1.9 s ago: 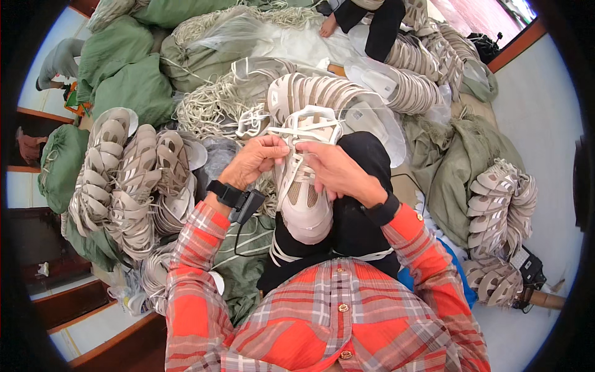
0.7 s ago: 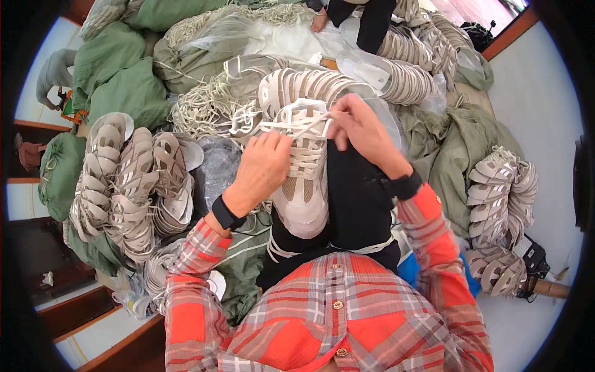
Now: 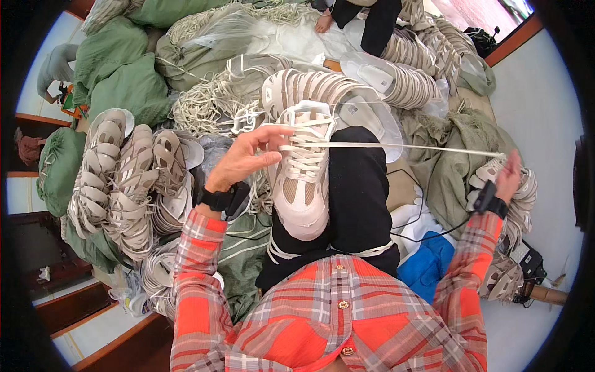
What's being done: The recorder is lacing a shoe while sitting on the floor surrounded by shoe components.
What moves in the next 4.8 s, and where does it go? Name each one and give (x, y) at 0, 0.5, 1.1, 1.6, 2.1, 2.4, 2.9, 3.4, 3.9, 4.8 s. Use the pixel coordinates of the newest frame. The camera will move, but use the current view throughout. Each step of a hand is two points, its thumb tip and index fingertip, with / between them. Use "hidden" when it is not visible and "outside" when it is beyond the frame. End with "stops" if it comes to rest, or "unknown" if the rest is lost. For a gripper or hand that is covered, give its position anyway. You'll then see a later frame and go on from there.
white shoelace: (307, 147) (388, 146) (299, 152) (300, 146) (303, 146) (303, 146) (302, 147) (311, 147) (301, 152) (311, 152)
left hand: (277, 157)/(285, 145) (378, 158)/(375, 160) (121, 135)/(130, 125) (288, 147)/(285, 143) (294, 149)/(294, 146) (297, 143)/(298, 126) (278, 157)/(272, 159) (282, 161)/(282, 159) (283, 142)/(283, 125) (306, 151)/(303, 140)

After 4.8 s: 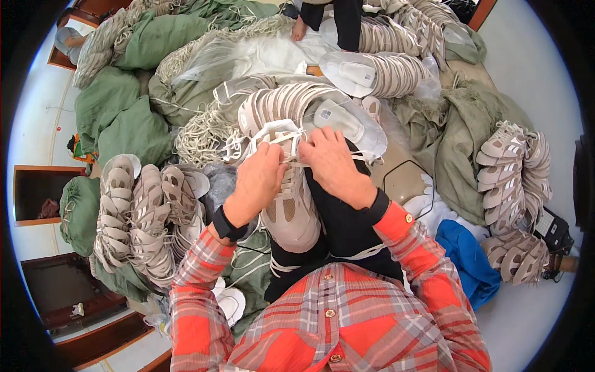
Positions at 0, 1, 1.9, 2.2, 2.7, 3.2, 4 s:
beige sneaker upper: (290, 190) (283, 189) (279, 185) (280, 189) stops
white shoelace: (289, 165) (291, 159) (277, 159) (278, 161) (277, 162) (267, 159) (269, 161)
left hand: (285, 165)/(279, 155) (289, 155)/(302, 152) (238, 140)/(229, 139) (247, 154)/(247, 165) (236, 155)/(239, 163) (61, 166)/(61, 168) (250, 157)/(247, 162)
right hand: (313, 157)/(308, 149) (311, 152)/(307, 143) (308, 162)/(308, 157) (311, 165)/(312, 155) (322, 173)/(327, 161) (281, 153)/(280, 151) (275, 151)/(274, 149)

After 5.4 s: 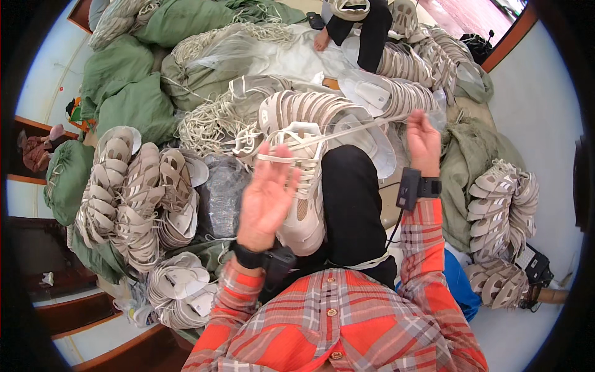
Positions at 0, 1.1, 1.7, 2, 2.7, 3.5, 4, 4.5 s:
beige sneaker upper: (303, 191) (303, 191) (307, 191) (305, 195) (301, 204) (299, 193) (295, 188) (295, 188)
white shoelace: (302, 153) (346, 191) (304, 171) (303, 174) (319, 174) (296, 164) (294, 160) (299, 158)
left hand: (257, 164)/(263, 145) (335, 196)/(338, 192) (308, 154)/(303, 149) (309, 152)/(308, 152) (318, 158)/(317, 158) (288, 131)/(293, 125) (227, 106)/(232, 104) (210, 121)/(212, 120)
right hand: (426, 115)/(419, 108) (444, 133)/(437, 133) (332, 152)/(329, 151) (328, 157)/(326, 154) (333, 161)/(335, 147) (307, 165)/(316, 156) (347, 184)/(349, 178) (339, 173)/(342, 174)

